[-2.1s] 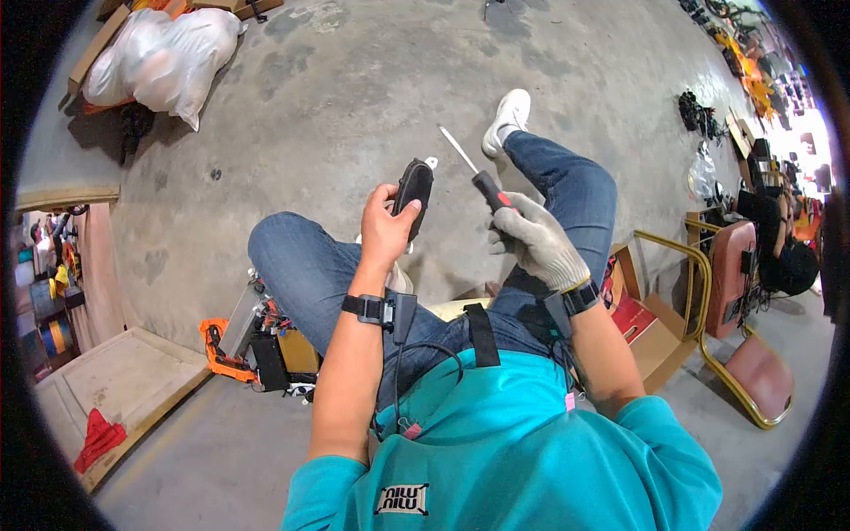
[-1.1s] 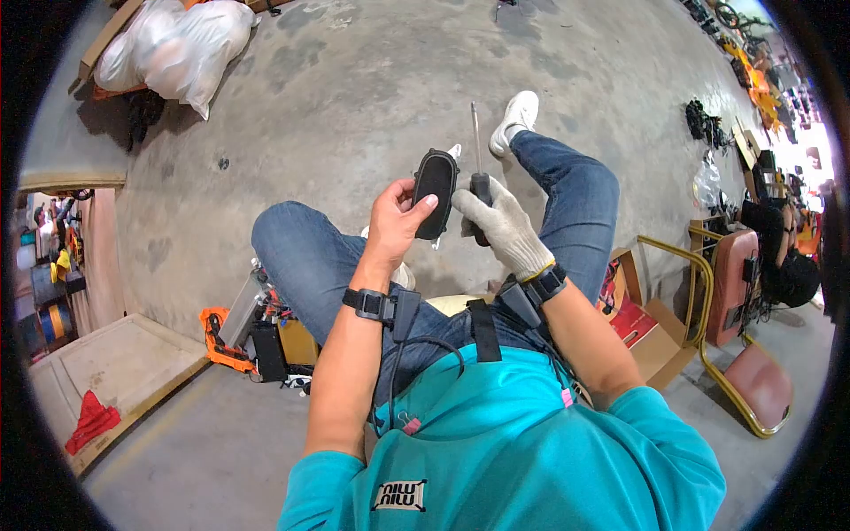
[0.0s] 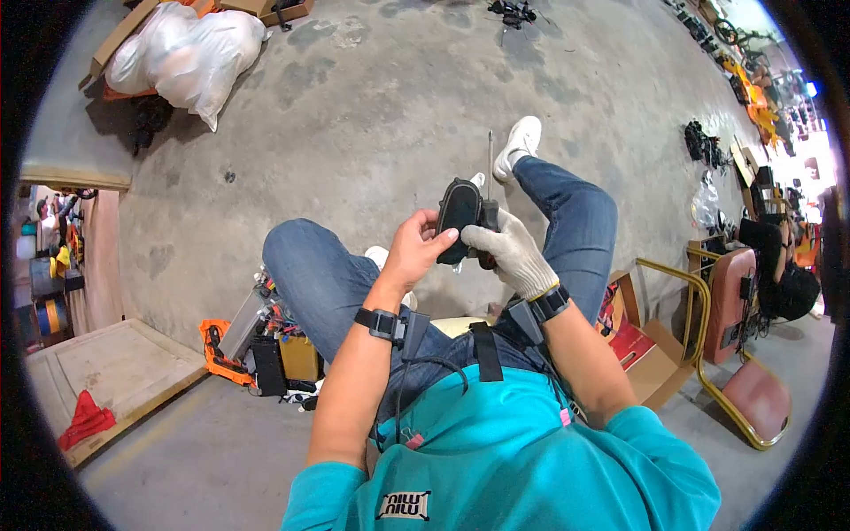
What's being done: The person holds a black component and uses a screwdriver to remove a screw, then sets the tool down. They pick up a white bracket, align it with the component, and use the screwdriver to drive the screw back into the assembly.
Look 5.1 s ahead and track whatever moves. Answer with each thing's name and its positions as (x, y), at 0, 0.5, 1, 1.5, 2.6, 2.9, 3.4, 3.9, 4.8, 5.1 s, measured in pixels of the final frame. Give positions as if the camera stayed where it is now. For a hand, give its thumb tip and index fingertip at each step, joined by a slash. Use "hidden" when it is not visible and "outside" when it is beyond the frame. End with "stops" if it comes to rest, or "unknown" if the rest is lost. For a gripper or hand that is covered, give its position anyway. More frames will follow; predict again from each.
black oval component with white bracket: (458, 219) (458, 221) (465, 224) (483, 209) (415, 217) (404, 219) (401, 214) (390, 214) (390, 204) (389, 201)
black and red screwdriver: (490, 204) (488, 205) (495, 205) (507, 206) (492, 183) (482, 212) (476, 222) (475, 220) (477, 233) (472, 234)
left hand: (456, 229)/(450, 217) (456, 234)/(454, 220) (462, 237)/(462, 222) (431, 212)/(453, 225) (396, 206)/(415, 202) (388, 213)/(409, 207) (385, 210)/(406, 206) (371, 207)/(398, 202) (405, 211)/(404, 205) (409, 211)/(402, 205)
right hand: (470, 230)/(464, 224) (463, 230)/(460, 222) (469, 232)/(464, 220) (491, 211)/(478, 198) (482, 194)/(487, 195) (480, 218)/(485, 222) (472, 229)/(478, 233) (471, 229)/(479, 232) (493, 255)/(489, 232) (490, 256)/(484, 232)

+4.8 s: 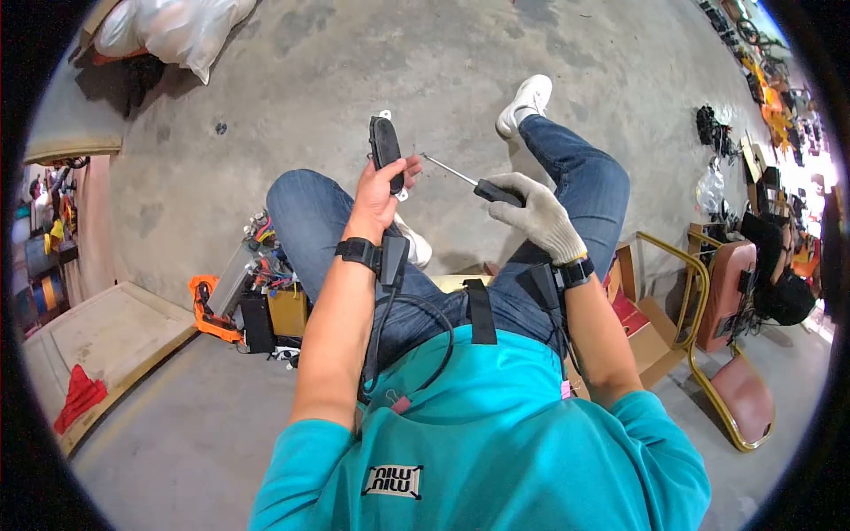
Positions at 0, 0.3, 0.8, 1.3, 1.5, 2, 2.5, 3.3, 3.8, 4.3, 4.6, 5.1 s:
black oval component with white bracket: (386, 151) (386, 148) (385, 148) (384, 147) (385, 147) (389, 146) (393, 148) (391, 148) (402, 150) stops
black and red screwdriver: (479, 186) (474, 187) (472, 189) (474, 188) (475, 189) (477, 191) (481, 181) (490, 166) (486, 169) stops
left hand: (402, 159)/(401, 153) (407, 159)/(399, 152) (406, 161)/(398, 156) (403, 161)/(398, 149) (405, 162)/(397, 154) (406, 162)/(400, 151) (408, 165)/(401, 154) (375, 148)/(398, 148) (387, 156)/(406, 152) (390, 155)/(408, 153) stops
right hand: (495, 210)/(492, 186) (492, 211)/(487, 186) (491, 212)/(485, 185) (493, 212)/(484, 184) (495, 212)/(485, 186) (497, 214)/(487, 188) (513, 187)/(514, 169) (527, 177)/(525, 162) stops

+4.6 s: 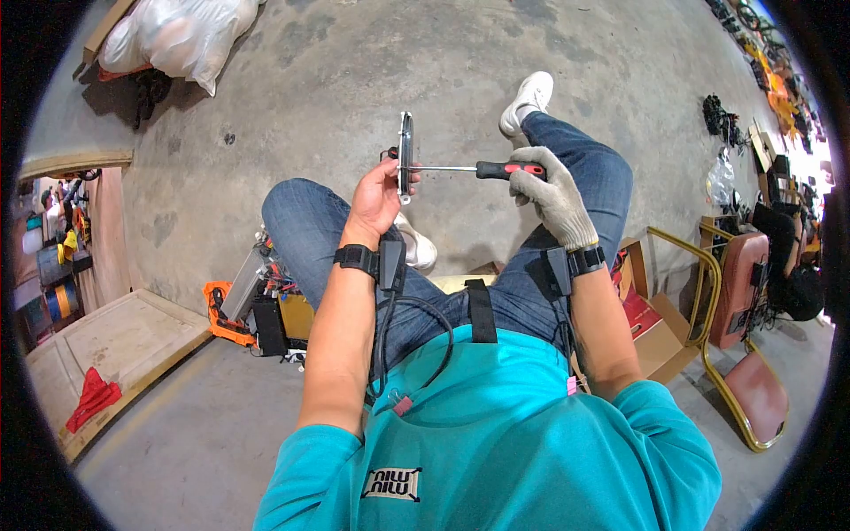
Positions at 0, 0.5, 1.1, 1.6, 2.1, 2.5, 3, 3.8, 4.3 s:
black oval component with white bracket: (405, 155) (406, 156) (407, 157) (407, 157) (408, 157) (407, 158) (407, 159) (405, 159) (437, 186)
black and red screwdriver: (479, 169) (478, 171) (477, 173) (476, 170) (476, 175) (477, 175) (477, 172) (475, 175) (510, 147)
left hand: (390, 159)/(406, 156) (393, 161)/(406, 157) (393, 161)/(406, 158) (393, 160)/(407, 158) (393, 160)/(406, 160) (393, 159)/(406, 160) (394, 160)/(406, 160) (390, 158)/(404, 161) (425, 172)/(437, 183)

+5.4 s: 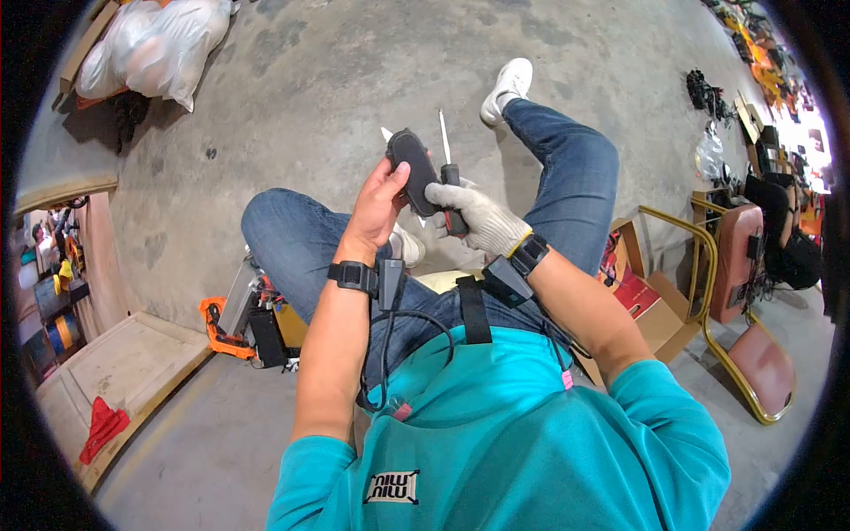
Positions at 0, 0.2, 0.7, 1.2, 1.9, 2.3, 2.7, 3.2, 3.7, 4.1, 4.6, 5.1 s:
black oval component with white bracket: (413, 173) (396, 180) (381, 178) (384, 182) (384, 178) (375, 177) (392, 181) stops
black and red screwdriver: (450, 171) (434, 177) (460, 173) (457, 180) (454, 179) (435, 148) (449, 190) (450, 194) (452, 194) (453, 193) (451, 178) (456, 169)
left hand: (408, 161)/(414, 149) (387, 159)/(401, 151) (381, 162)/(386, 158) (386, 174)/(389, 168) (386, 174)/(388, 159) (374, 170)/(381, 162) (381, 167)/(397, 163) (382, 169)/(392, 167) (382, 168)/(390, 166) (385, 169)/(391, 169) (381, 170)/(387, 169) (384, 169)/(384, 154)
right hand: (431, 188)/(423, 189) (424, 199)/(419, 202) (457, 179)/(465, 190) (457, 189)/(462, 197) (456, 187)/(462, 196) (446, 162)/(442, 152) (464, 211)/(455, 191) (465, 217)/(455, 195) (468, 216)/(458, 195) (470, 216)/(459, 189) (480, 183)/(480, 169) (489, 180)/(488, 164)

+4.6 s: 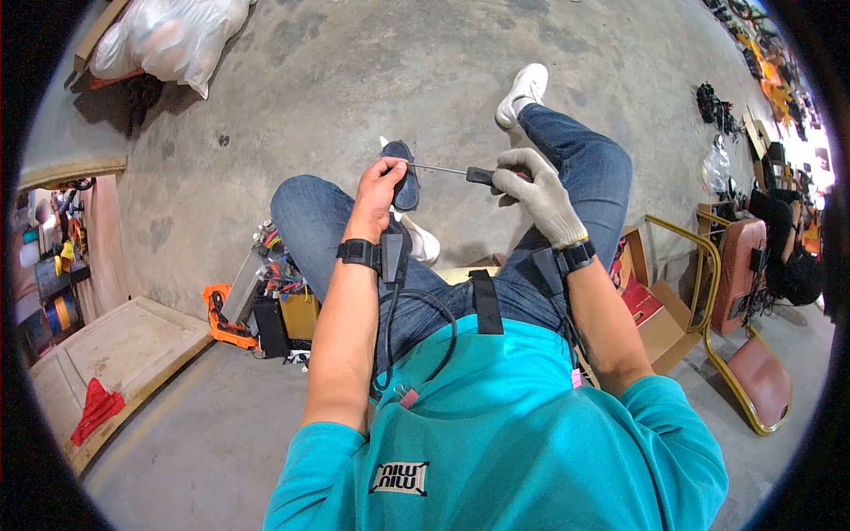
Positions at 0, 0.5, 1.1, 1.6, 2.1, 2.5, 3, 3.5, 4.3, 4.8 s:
black oval component with white bracket: (402, 177) (404, 175) (403, 167) (404, 163) stops
black and red screwdriver: (471, 174) (478, 165) (484, 155) (483, 154) stops
right hand: (500, 179)/(500, 167) (509, 177)/(508, 162) (515, 170)/(514, 157) (514, 169)/(513, 156) (515, 167)/(514, 156) (510, 171)/(509, 159) (510, 169)/(519, 151) (509, 166)/(516, 155) (511, 166)/(516, 153) (508, 168)/(503, 167)

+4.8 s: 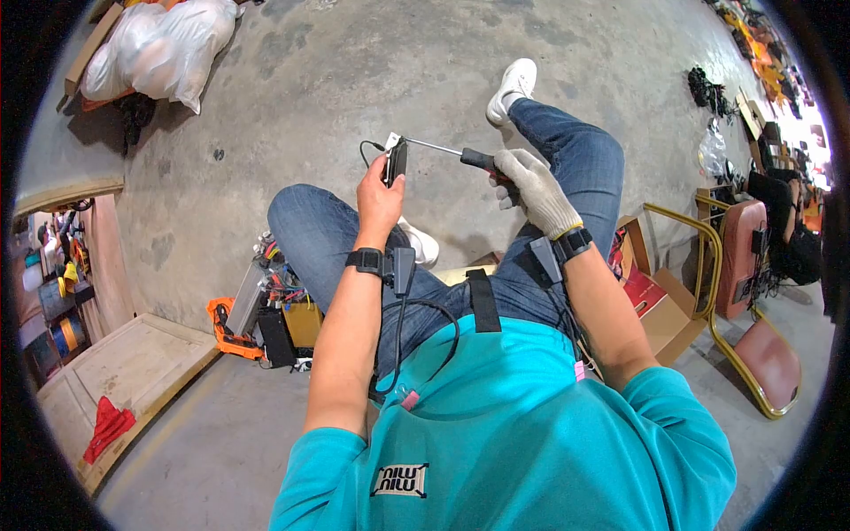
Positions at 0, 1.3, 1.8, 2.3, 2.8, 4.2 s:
black oval component with white bracket: (396, 163) (385, 164) (382, 178) (391, 185) (379, 183) (394, 177)
black and red screwdriver: (466, 155) (467, 157) (455, 171) (448, 168) (449, 173) (465, 181)
left hand: (401, 177)/(390, 155) (390, 173)/(377, 157) (388, 176)/(382, 172) (391, 179)/(390, 176) (380, 178)/(362, 160) (395, 174)/(399, 160)
right hand: (497, 166)/(493, 165) (497, 157)/(490, 164) (456, 170)/(467, 175) (447, 169)/(457, 177) (449, 172)/(457, 178) (498, 185)/(491, 178)

